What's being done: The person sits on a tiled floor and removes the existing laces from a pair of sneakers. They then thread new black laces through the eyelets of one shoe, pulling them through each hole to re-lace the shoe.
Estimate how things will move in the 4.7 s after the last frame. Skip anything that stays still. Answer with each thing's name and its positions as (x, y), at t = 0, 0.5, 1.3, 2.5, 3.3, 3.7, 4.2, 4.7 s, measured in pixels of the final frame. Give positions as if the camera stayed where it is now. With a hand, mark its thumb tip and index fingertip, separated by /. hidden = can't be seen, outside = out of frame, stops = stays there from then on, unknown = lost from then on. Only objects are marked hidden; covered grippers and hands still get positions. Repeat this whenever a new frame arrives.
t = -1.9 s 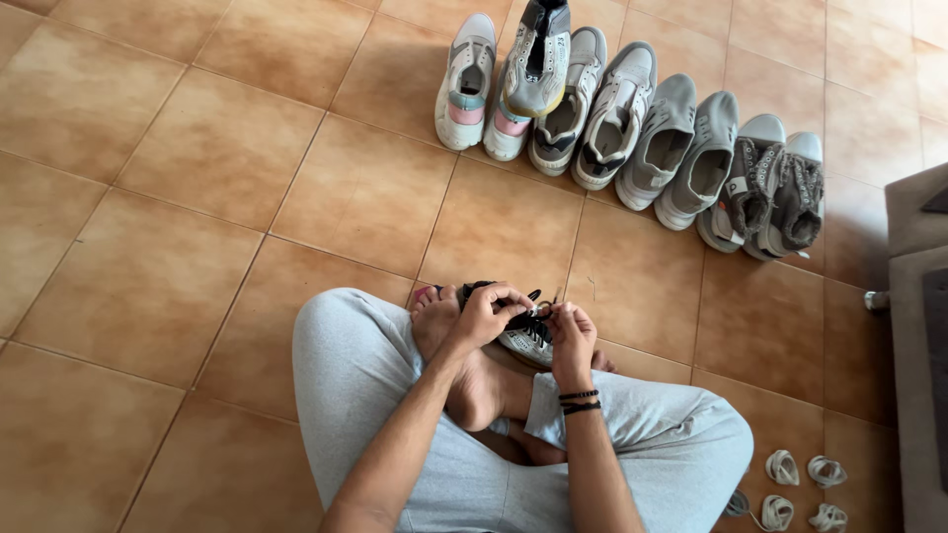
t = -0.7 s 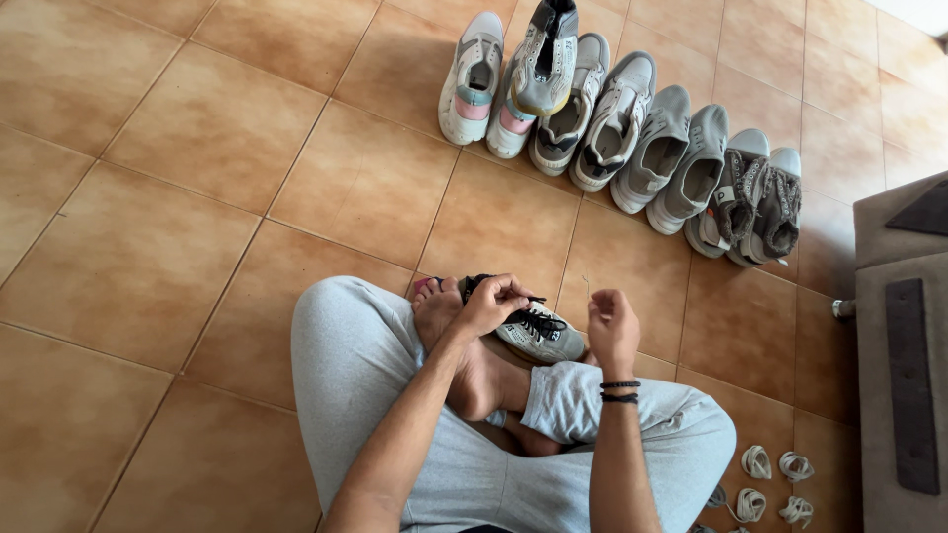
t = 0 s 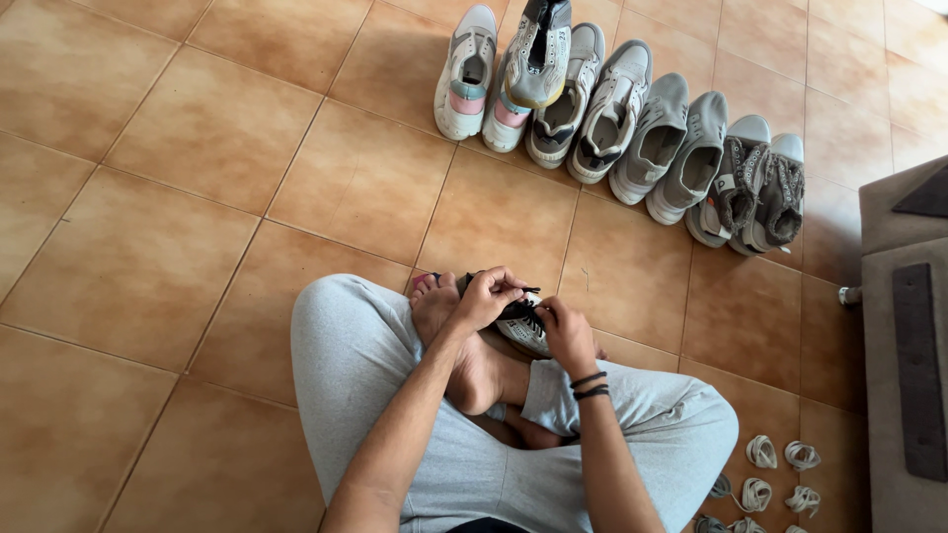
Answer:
left hand: (522, 292)/(522, 288) (519, 291)/(519, 287) (533, 323)/(532, 316) (524, 313)/(517, 302) (518, 297)/(511, 296) (516, 306)/(512, 304) (525, 306)/(520, 301) (519, 302)/(513, 296)
right hand: (540, 309)/(544, 306) (570, 324)/(568, 319) (562, 306)/(558, 318) (540, 296)/(537, 292) (520, 308)/(524, 294) (521, 312)/(522, 303) (510, 319)/(520, 313) (527, 311)/(534, 306)

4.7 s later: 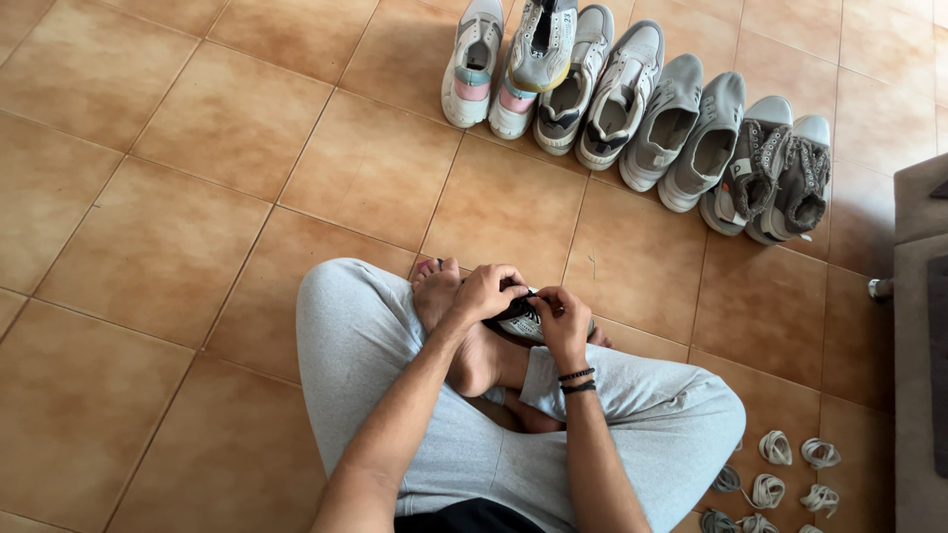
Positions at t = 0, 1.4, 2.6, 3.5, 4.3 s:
grey and black high-top sneaker: (523, 317) (526, 318) (530, 314) (528, 315) (525, 283)
black shoelace: (529, 306) (528, 303) (526, 303) (520, 304) (534, 284)
left hand: (526, 289)/(520, 283) (524, 287)/(522, 289) (530, 263)/(524, 262) (532, 260)/(524, 260) (504, 269)/(515, 263)
right hand: (534, 298)/(541, 293) (530, 299)/(536, 290) (526, 336)/(528, 334) (511, 346)/(511, 335) (551, 308)/(560, 296)

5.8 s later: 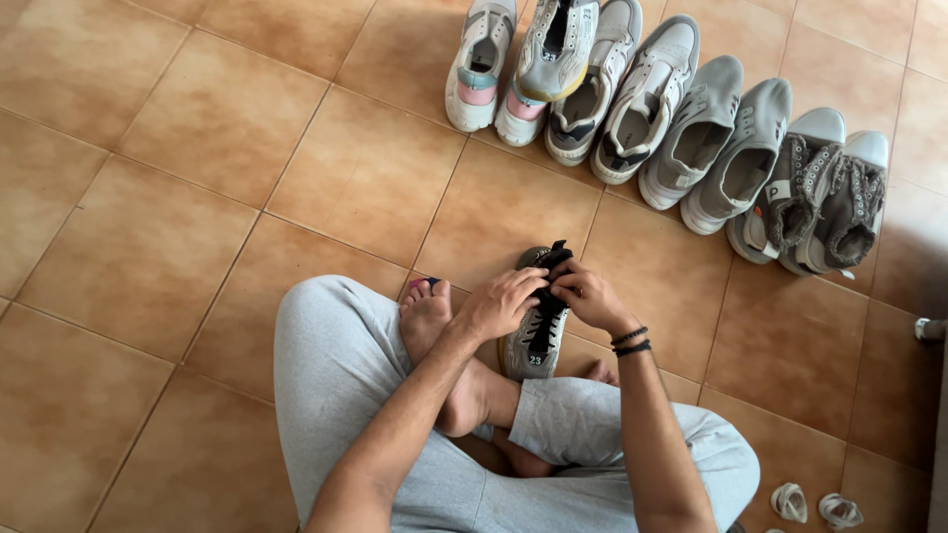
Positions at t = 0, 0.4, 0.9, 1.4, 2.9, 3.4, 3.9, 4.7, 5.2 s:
left hand: (537, 301)/(542, 283) (543, 320)/(536, 285) (526, 304)/(526, 301) (536, 302)/(530, 294) (509, 290)/(509, 287) (539, 299)/(536, 292) (526, 288)/(519, 289) (521, 291)/(514, 290) (536, 299)/(528, 296)
right hand: (555, 289)/(552, 288) (575, 301)/(579, 291) (568, 312)/(578, 304) (576, 309)/(580, 307) (607, 307)/(604, 301) (566, 311)/(579, 308) (579, 305)/(587, 305) (591, 305)/(594, 301) (589, 307)/(589, 303)

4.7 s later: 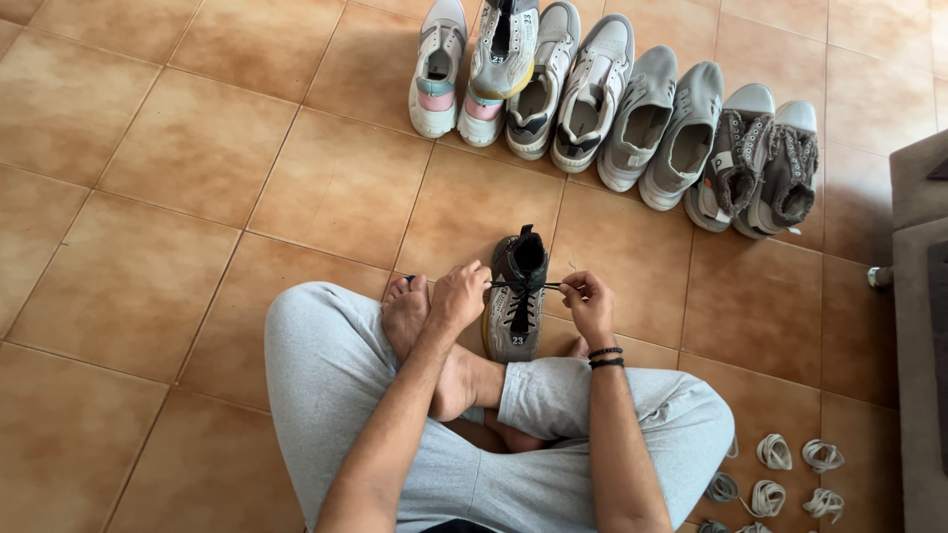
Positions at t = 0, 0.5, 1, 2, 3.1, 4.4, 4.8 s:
grey and black high-top sneaker: (515, 296) (519, 297) (518, 293) (530, 286) (537, 276) (261, 366) (173, 402)
black shoelace: (523, 293) (526, 294) (525, 289) (528, 281) (530, 276) (114, 460) (19, 489)
left hand: (492, 280)/(485, 280) (507, 286)/(499, 284) (492, 272)/(490, 272) (490, 309)/(494, 277) (511, 324)/(493, 277) outside/(51, 452) outside
right hand: (562, 286)/(565, 282) (561, 289)/(560, 286) (573, 282)/(571, 279) (538, 315)/(542, 289) (522, 321)/(537, 299) (149, 408)/(137, 388) (68, 422)/(57, 384)

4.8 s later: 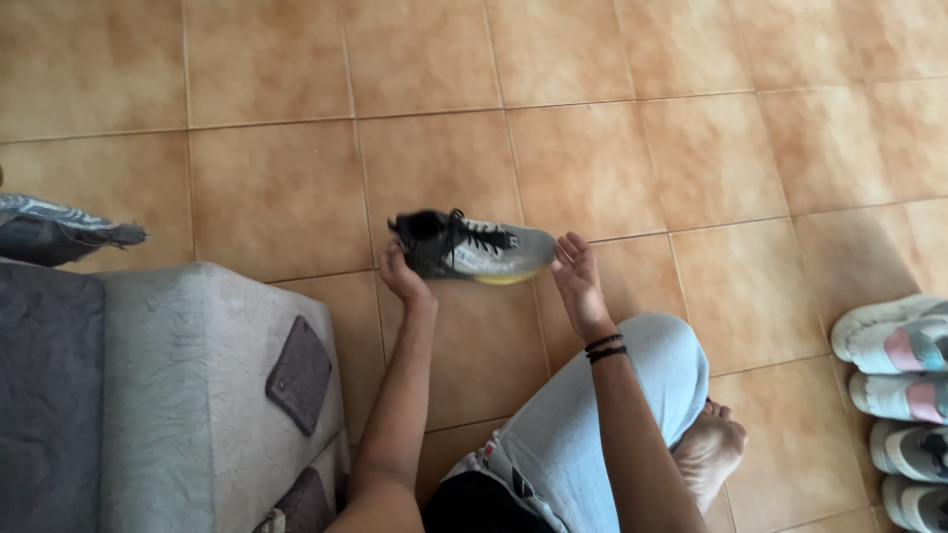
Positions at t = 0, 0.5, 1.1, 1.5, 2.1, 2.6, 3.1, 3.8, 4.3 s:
grey and black high-top sneaker: (471, 247) (463, 252) (463, 242) (463, 242) (456, 241) stops
black shoelace: (465, 237) (461, 244) (461, 234) (460, 235) (452, 234) (443, 236) stops
left hand: (393, 246)/(399, 237) (437, 272)/(388, 234) (425, 267)/(390, 241) (394, 279)/(381, 245) (386, 272)/(378, 247) (379, 264)/(375, 252) (582, 275)/(581, 267) outside outside
right hand: (558, 264)/(569, 233) (523, 311)/(534, 270) (517, 298)/(519, 252) (519, 279)/(527, 233) (520, 293)/(518, 243) (520, 316)/(522, 272) (795, 468)/(810, 457) outside outside

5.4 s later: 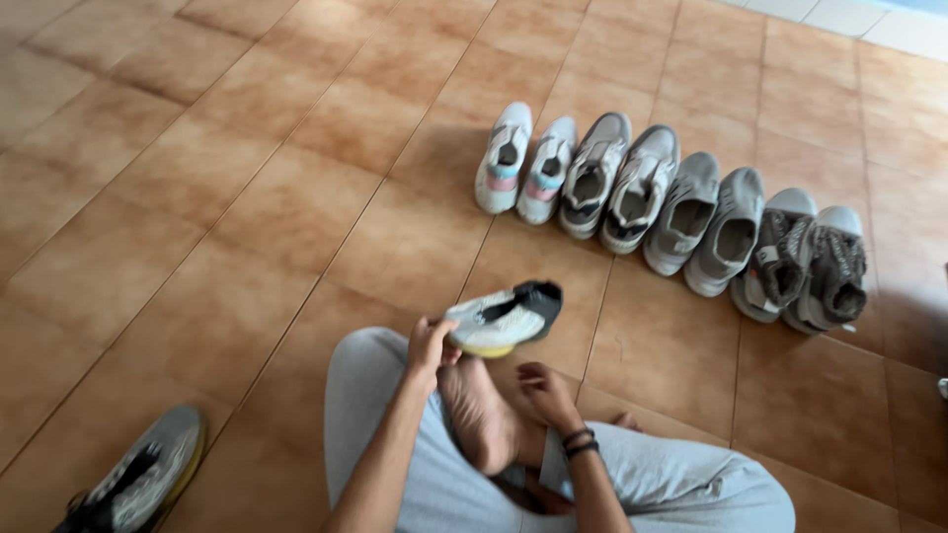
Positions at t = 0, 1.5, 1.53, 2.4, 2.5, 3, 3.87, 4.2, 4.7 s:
grey and black high-top sneaker: (502, 318) (497, 338) (498, 337) (502, 335) (504, 335) stops
red-pink cleaning cloth: hidden (563, 370) (560, 367) (518, 341) (500, 346) (491, 342) (463, 360) (477, 348) (497, 379)
left hand: (455, 319)/(453, 324) (471, 379)/(445, 330) (472, 382)/(446, 332) (484, 381)/(462, 328) (483, 382)/(462, 328) (481, 387)/(461, 330) (472, 381)/(459, 327) (475, 386)/(460, 328) (480, 387)/(464, 329)
right hand: (528, 380)/(520, 365) (567, 363)/(576, 354) (560, 362)/(568, 352) (517, 354)/(516, 336) (498, 358)/(496, 341) (496, 354)/(489, 340) (474, 375)/(462, 358) (485, 363)/(476, 348) (498, 395)/(492, 378)

